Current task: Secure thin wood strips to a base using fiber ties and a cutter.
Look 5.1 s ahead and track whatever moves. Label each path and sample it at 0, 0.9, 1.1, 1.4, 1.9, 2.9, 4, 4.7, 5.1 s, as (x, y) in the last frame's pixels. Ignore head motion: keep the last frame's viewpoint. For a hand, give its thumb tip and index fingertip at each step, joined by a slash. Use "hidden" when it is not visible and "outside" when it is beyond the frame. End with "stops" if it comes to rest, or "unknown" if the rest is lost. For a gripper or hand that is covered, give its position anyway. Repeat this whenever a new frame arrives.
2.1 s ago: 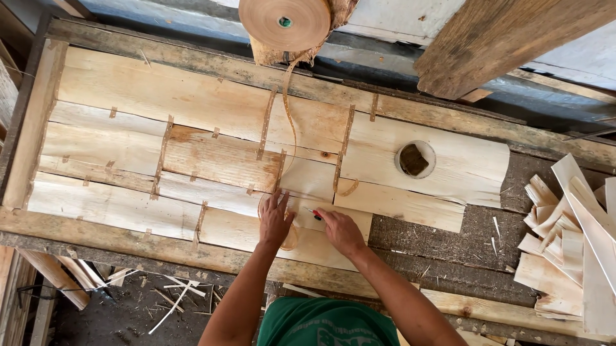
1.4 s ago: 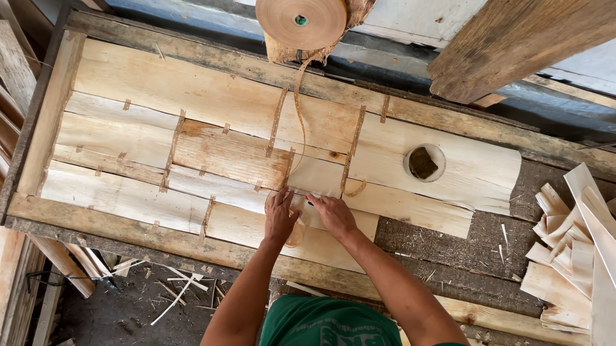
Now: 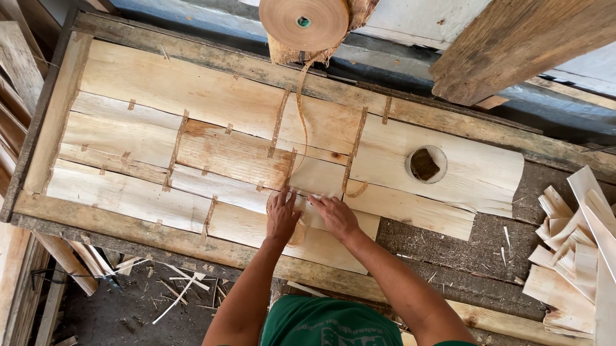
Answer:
red and black utility cutter: (312, 198) (315, 200) (314, 202) (313, 203) (315, 201) (320, 203) (326, 202) (329, 203) (333, 206)
right hand: (328, 210)/(310, 195) (331, 207)/(315, 192) (330, 209)/(314, 193) (331, 208)/(312, 194) (332, 210)/(313, 194) (335, 211)/(319, 196) (343, 213)/(325, 197) (346, 212)/(329, 197) (351, 213)/(332, 198)

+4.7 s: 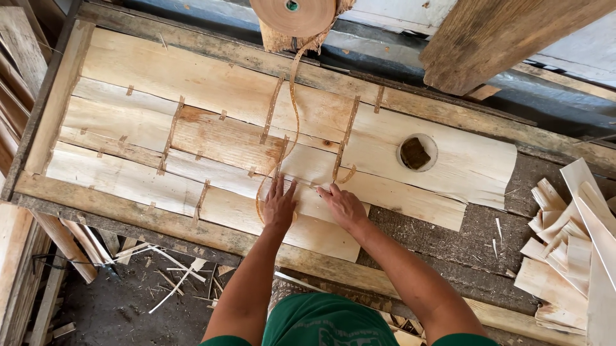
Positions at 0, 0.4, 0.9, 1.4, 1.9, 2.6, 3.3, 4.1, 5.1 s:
red and black utility cutter: (321, 192) (324, 194) (329, 195) (334, 196) (334, 198) (340, 199) (345, 199) (356, 205) (376, 209)
left hand: (296, 203)/(294, 179) (297, 203)/(295, 180) (297, 204)/(295, 180) (298, 206)/(297, 181) (314, 208)/(314, 185) stops
right hand: (337, 201)/(320, 186) (341, 202)/(324, 187) (348, 204)/(329, 188) (349, 206)/(333, 191) (350, 206)/(334, 191) (357, 209)/(340, 193) (367, 212)/(347, 194) (375, 214)/(356, 198) (394, 220)/(377, 205)

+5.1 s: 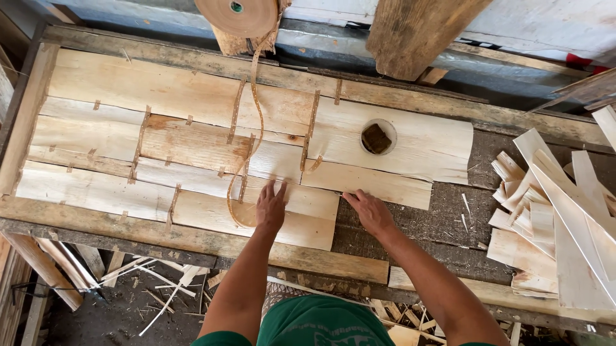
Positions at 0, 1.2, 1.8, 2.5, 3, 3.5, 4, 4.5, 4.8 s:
red and black utility cutter: (346, 196) (341, 195) (339, 194) (359, 207) (361, 213) (363, 211) stops
left hand: (285, 203)/(285, 181) (278, 205)/(286, 176) (280, 204)/(288, 176) (283, 203)/(284, 174) (283, 193)/(282, 172) (280, 180)/(282, 178) (280, 182)/(284, 179) (278, 202)/(281, 199) (266, 183)/(275, 167)
right hand: (364, 204)/(346, 191) (358, 207)/(340, 192) (355, 203)/(338, 190) (373, 215)/(359, 202) (367, 222)/(366, 211) (364, 219)/(369, 207) (362, 217)/(369, 204) (365, 223)/(372, 206) (366, 223)/(372, 208)

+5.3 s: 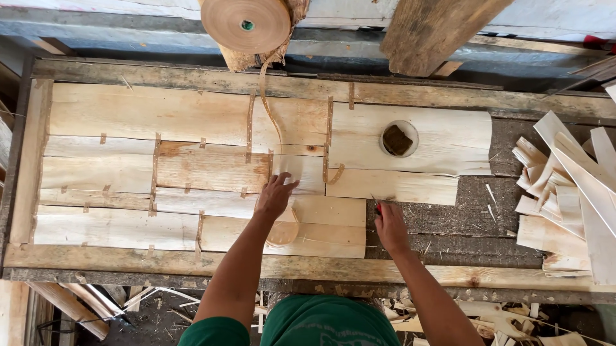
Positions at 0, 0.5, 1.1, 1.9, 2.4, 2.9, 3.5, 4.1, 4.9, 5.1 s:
red and black utility cutter: (378, 207) (340, 201) (298, 196) (293, 197) (293, 197) (295, 197) (299, 197) (303, 197) (309, 198) (310, 198)
right hand: (378, 217)/(380, 201) (342, 209)/(343, 196) (311, 202)/(297, 190) (307, 201)/(293, 193) (308, 200)/(294, 193) (309, 198)/(295, 193) (314, 197)/(299, 193) (316, 198)/(304, 192) (321, 198)/(310, 192) (319, 198)/(312, 193)

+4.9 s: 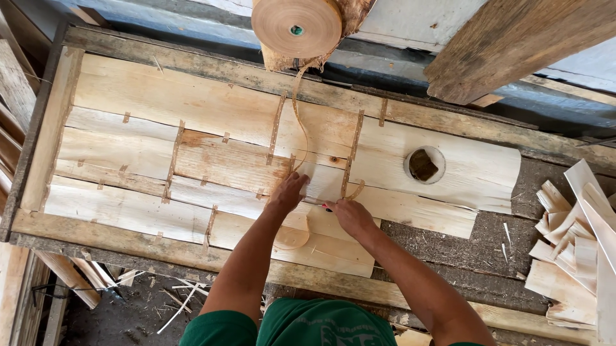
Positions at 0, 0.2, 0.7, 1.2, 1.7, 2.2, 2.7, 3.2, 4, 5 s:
red and black utility cutter: (326, 207) (327, 207) (331, 208) (336, 209) (338, 210) (342, 210) (345, 211) (351, 210) stops
left hand: (304, 197)/(307, 182) (303, 197)/(307, 182) (304, 197)/(307, 182) (304, 196)/(307, 181) (303, 196)/(307, 182) (303, 196)/(306, 181) (301, 195)/(305, 180) (302, 195)/(306, 181) (323, 220)/(325, 209) (324, 220)/(325, 208)
right hand: (339, 209)/(328, 201) (337, 208)/(330, 202) (338, 209)/(334, 204) (349, 212)/(337, 202) (352, 213)/(340, 204) (354, 211)/(343, 205) (352, 211)/(347, 208) (363, 213)/(353, 207) (364, 219)/(352, 211) (362, 217)/(349, 210)

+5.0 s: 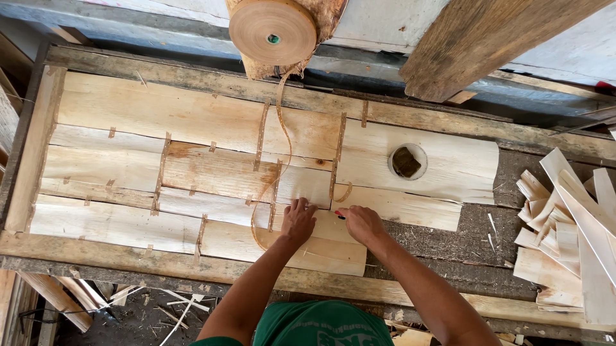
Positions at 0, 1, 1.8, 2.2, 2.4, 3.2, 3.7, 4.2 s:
red and black utility cutter: (341, 214) (345, 208) (357, 210) stops
left hand: (315, 221)/(316, 210) (321, 214)/(322, 207) (323, 206)/(325, 207) (325, 205)/(325, 207) (326, 208)/(327, 204) (329, 206)/(327, 202) (324, 199)/(324, 197) (327, 153)/(327, 150)
right hand: (352, 216)/(339, 210) (354, 213)/(345, 202) (362, 218)/(358, 204) stops

